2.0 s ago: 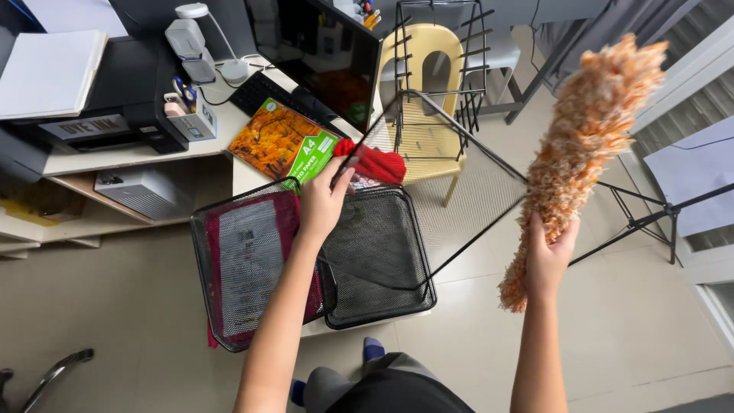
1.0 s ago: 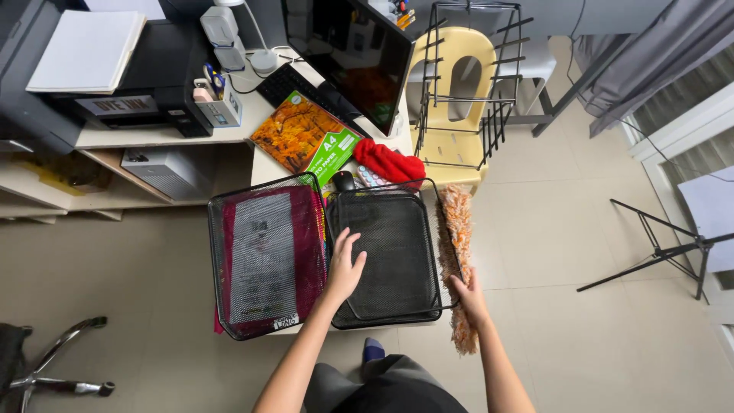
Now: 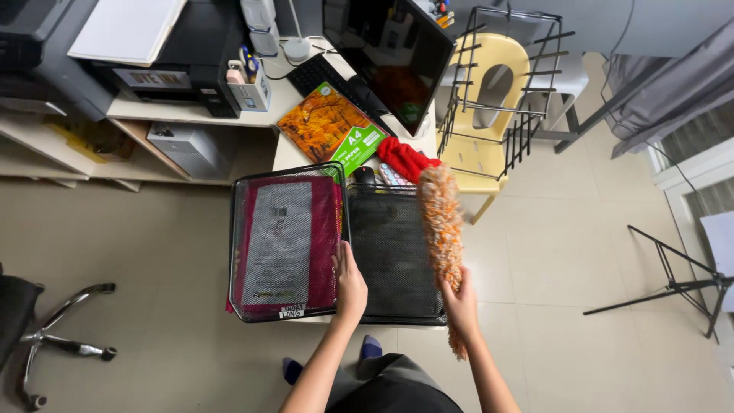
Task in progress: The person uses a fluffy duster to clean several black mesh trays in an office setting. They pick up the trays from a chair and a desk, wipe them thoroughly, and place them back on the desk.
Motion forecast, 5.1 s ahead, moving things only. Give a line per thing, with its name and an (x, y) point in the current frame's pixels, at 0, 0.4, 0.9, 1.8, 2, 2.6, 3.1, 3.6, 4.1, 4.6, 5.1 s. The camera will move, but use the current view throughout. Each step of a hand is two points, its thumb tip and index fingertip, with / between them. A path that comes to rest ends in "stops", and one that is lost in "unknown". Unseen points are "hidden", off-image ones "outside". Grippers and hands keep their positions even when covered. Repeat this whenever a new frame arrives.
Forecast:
fluffy orange and white duster: (445, 252) (313, 273) (205, 338) outside outside outside outside (86, 271) outside (74, 270) outside
black mesh tray: (288, 242) (270, 228) (135, 251) (56, 344) (58, 346) (45, 311) outside outside outside (69, 340) (21, 356)
left hand: (353, 264)/(342, 242) (278, 279)/(275, 258) (65, 376)/(30, 350) outside outside outside outside outside outside outside outside
right hand: (443, 278)/(454, 265) (365, 303)/(355, 280) (275, 317)/(249, 313) (15, 306)/outside (4, 346)/outside (125, 390)/(92, 397) (144, 396)/(113, 399) (122, 288)/(111, 274) (118, 399)/(76, 398) (109, 295)/(111, 266) (83, 390)/(35, 383)

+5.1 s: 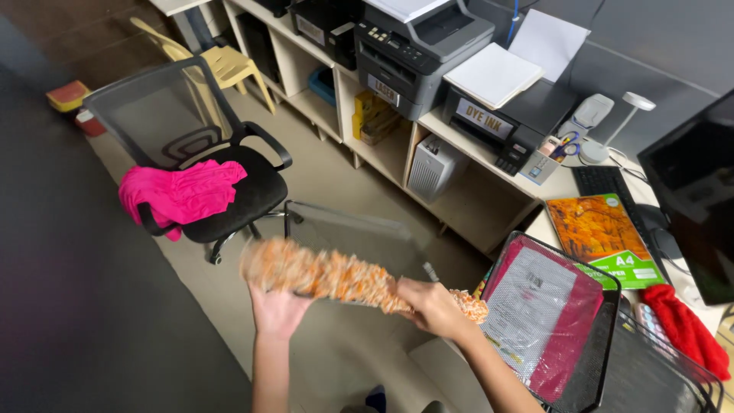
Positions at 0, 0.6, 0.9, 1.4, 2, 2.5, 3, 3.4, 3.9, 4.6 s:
fluffy orange and white duster: (356, 281) (387, 299) (357, 295) (374, 318) (367, 305) (378, 313) (378, 234) (382, 240) (378, 289) (627, 345)
black mesh tray: (350, 252) (334, 260) (289, 213) (285, 188) (297, 201) (335, 244) (358, 282) (357, 278) (346, 270) (500, 310)
left hand: (249, 275)/(299, 250) (278, 285)/(283, 264) (256, 272)/(250, 248) (258, 273)/(248, 249) (261, 272)/(255, 246) (261, 256)/(271, 236) (287, 266)/(296, 249) (284, 273)/(293, 257) (276, 279)/(281, 263) (429, 270)/(445, 265)
right hand: (398, 314)/(389, 287) (430, 305)/(421, 292) (405, 315)/(400, 309) (419, 334)/(411, 325) (405, 327)/(397, 315) (415, 326)/(406, 311) (413, 255)/(407, 243) (413, 268)/(405, 254) (424, 307)/(412, 291) (617, 372)/(608, 358)

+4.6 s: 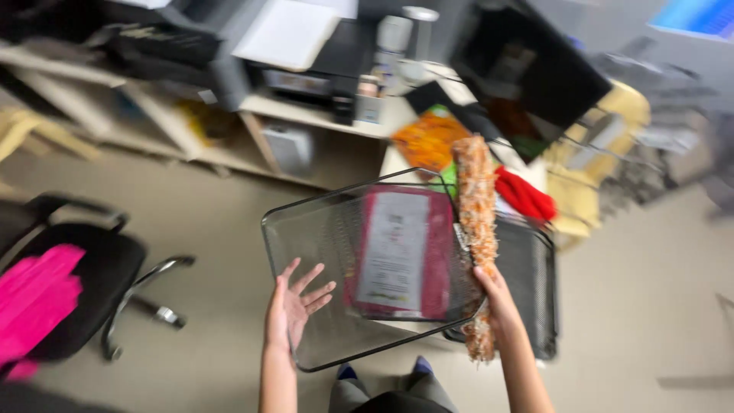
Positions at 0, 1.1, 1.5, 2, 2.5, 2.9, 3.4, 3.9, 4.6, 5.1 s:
fluffy orange and white duster: (478, 241) (617, 347) (682, 323) (646, 254) (558, 239) (551, 262) (515, 280) (489, 263) (323, 230) (253, 215)
black mesh tray: (369, 270) (572, 273) (587, 270) (569, 300) (522, 293) (513, 277) (517, 261) stops
black mesh tray: (404, 252) (404, 252) (404, 252) (404, 252) (404, 252) (404, 252) (404, 252) (405, 251) (298, 238) (236, 281)
left hand: (277, 278)/(298, 260) (520, 304)/(511, 291) (507, 306)/(499, 287) (531, 353)/(535, 314) (503, 361)/(514, 345) (510, 345)/(511, 324) (469, 299)/(459, 269) (456, 294)/(448, 270) (250, 310)/(251, 289) (145, 358)/(161, 325)
right hand: (477, 269)/(472, 257) (584, 347)/(579, 330) (648, 345)/(648, 325) (645, 283)/(641, 263) (570, 260)/(576, 243) (553, 295)/(569, 279) (519, 307)/(531, 285) (500, 310)/(506, 280) (376, 274)/(363, 249) (305, 251)/(302, 258)

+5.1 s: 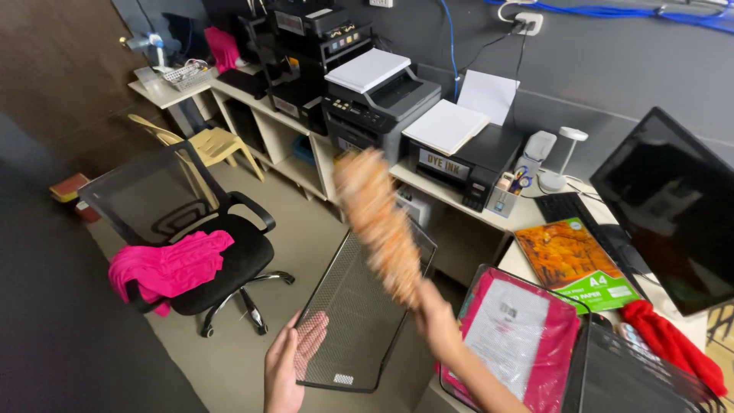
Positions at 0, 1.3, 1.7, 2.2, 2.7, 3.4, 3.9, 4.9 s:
fluffy orange and white duster: (393, 252) (363, 257) (385, 237) (375, 275) (378, 298) (358, 259) (329, 332) (354, 287)
black mesh tray: (361, 301) (334, 278) (315, 269) (294, 255) (273, 258) (312, 292) (334, 269) (341, 288)
left hand: (290, 327)/(304, 309) (256, 312)/(275, 297) (237, 324)/(251, 307) (229, 323)/(238, 305) (225, 340)/(231, 319) (254, 352)/(261, 334) (272, 342)/(280, 324) (304, 328)/(306, 308)
right hand: (425, 299)/(419, 305) (394, 292)/(381, 269) (421, 281)/(409, 252) (413, 321)/(396, 288) (400, 342)/(396, 309) (384, 306)/(376, 274) (382, 362)/(361, 340) (375, 347)/(379, 314)

